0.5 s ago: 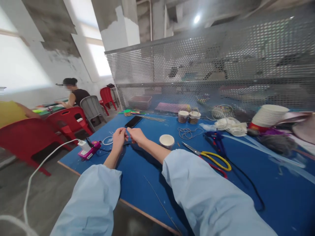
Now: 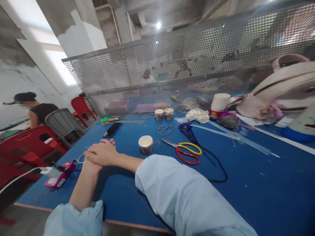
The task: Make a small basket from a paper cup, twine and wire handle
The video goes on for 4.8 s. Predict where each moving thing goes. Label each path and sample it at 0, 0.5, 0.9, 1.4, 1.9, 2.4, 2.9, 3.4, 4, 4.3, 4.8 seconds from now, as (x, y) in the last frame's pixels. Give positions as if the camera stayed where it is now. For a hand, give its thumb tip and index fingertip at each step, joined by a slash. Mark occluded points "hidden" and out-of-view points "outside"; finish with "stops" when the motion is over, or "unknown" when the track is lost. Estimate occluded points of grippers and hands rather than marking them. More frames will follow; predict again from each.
left hand: (102, 137)/(106, 134) (101, 152)/(98, 147) (108, 143)/(110, 136) (144, 150)/(147, 146) (148, 140)/(150, 134) (153, 142)/(154, 140) (137, 133)/(140, 129) (140, 135)/(147, 137) unknown
right hand: (86, 153)/(87, 156) (90, 145)/(90, 149) (152, 181)/(151, 186) (180, 167)/(178, 172) (158, 150)/(156, 140) (150, 137)/(149, 134) (147, 133)/(146, 129) (141, 143)/(146, 133) (140, 153)/(145, 135) (148, 156)/(151, 135) (155, 165)/(149, 150)

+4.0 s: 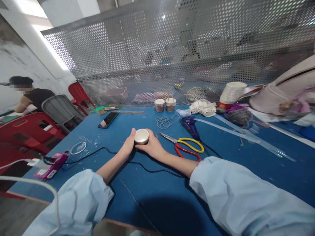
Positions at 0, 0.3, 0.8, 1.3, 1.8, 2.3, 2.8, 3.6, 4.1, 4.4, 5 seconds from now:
twine-wrapped paper cup: (142, 138) (143, 138) (145, 137) (144, 138) (144, 138) (157, 140) (157, 144) (151, 150) stops
blue hot glue gun: (189, 125) (189, 125) (189, 125) (189, 125) (189, 122) (212, 140) (244, 133) (225, 139) (222, 140) (220, 140) (214, 143)
loose piece of gray twine: (164, 122) (164, 122) (164, 122) (164, 122) (164, 122) (164, 122) (164, 122) (164, 122) (166, 128) (167, 106) (168, 120)
right hand: (136, 147)/(143, 128) (145, 151)/(149, 128) (151, 161)/(146, 145) (200, 138)/(200, 136) (186, 126)/(187, 127) (200, 144)/(200, 144) (220, 135)/(222, 141) (210, 141)/(210, 146) (210, 143)/(203, 143) (208, 143)/(202, 144) (203, 146)/(199, 152)

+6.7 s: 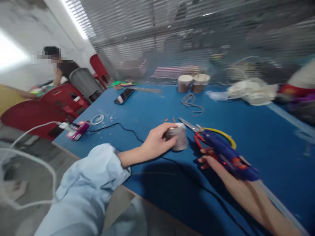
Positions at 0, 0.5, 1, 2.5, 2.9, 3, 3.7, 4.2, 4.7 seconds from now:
blue hot glue gun: (229, 156) (227, 159) (225, 161) hidden hidden hidden (212, 164) (208, 162) (208, 162)
left hand: (174, 139)/(178, 129) (178, 134)/(185, 130) (173, 132)/(177, 132) (177, 132)/(180, 129) (173, 128)/(178, 125) (172, 126)/(177, 124) (170, 132)/(176, 130) (170, 134)/(175, 133) (169, 135)/(176, 135)

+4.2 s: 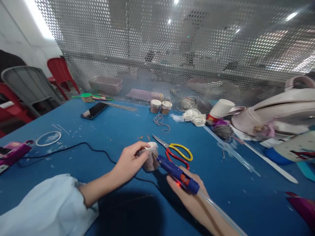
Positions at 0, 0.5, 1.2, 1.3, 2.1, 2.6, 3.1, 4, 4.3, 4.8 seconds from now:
blue hot glue gun: (178, 174) (179, 174) (179, 176) (180, 175) (180, 177) (179, 180) (181, 178) (180, 180) (178, 182) (181, 181)
left hand: (146, 151)/(151, 150) (146, 153)/(151, 152) (144, 156)/(151, 153) (144, 156)/(152, 153) (145, 157)/(152, 153) (148, 150)/(149, 159) stops
right hand: (169, 175)/(174, 185) (169, 174)/(174, 185) (169, 175)/(173, 186) (170, 175)/(173, 184) (169, 175)/(175, 186) (169, 177)/(177, 190) (171, 177)/(174, 186) (170, 178)/(175, 189) (168, 179)/(177, 193) (171, 180)/(177, 192)

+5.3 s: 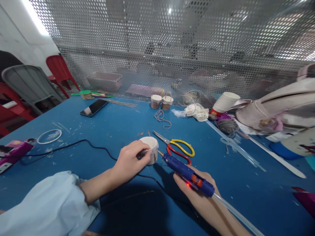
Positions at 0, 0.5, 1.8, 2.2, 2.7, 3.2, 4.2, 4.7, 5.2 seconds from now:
twine-wrapped paper cup: (150, 150) (151, 151) (151, 152) (151, 151) (151, 152) (151, 152) (152, 153) (157, 158) (157, 157)
blue hot glue gun: (189, 175) (192, 175) (193, 177) (194, 177) (195, 178) (194, 177) (199, 180) (188, 186) (186, 184)
left hand: (149, 150)/(151, 153) (146, 158)/(152, 154) (152, 165)/(147, 162) (151, 159)/(148, 163) (150, 164)/(148, 163) (150, 160)/(148, 164) (154, 156)/(151, 163) (153, 155)/(153, 162) (154, 155)/(155, 163)
right hand: (176, 172)/(177, 180) (178, 172)/(181, 181) (180, 173)/(183, 184) (180, 172)/(184, 184) (181, 174)/(185, 183) (181, 173)/(186, 184) (188, 179)/(190, 187) (180, 186)/(181, 192) (178, 183)/(181, 190)

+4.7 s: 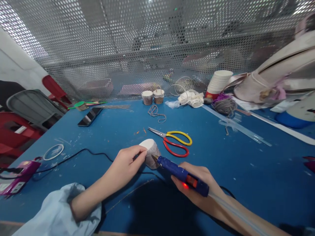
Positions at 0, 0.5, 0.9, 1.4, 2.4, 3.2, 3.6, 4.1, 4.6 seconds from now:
blue hot glue gun: (183, 176) (182, 174) (181, 175) (179, 178) (183, 175) (179, 181) (191, 179) (194, 176) (194, 177)
left hand: (146, 152)/(148, 159) (147, 152)/(151, 159) (146, 152)/(152, 156) (147, 153)/(152, 157) (145, 154)/(148, 158) (146, 154)/(148, 158) (146, 154)/(148, 158) (145, 161)/(146, 160) (147, 159)/(145, 163)
right hand: (175, 177)/(178, 183) (174, 175)/(178, 181) (174, 176)/(176, 181) (174, 179)/(175, 185) (175, 176)/(180, 185) (173, 182)/(177, 189) (179, 178)/(187, 189) (181, 174)/(190, 188) (181, 173)/(189, 186)

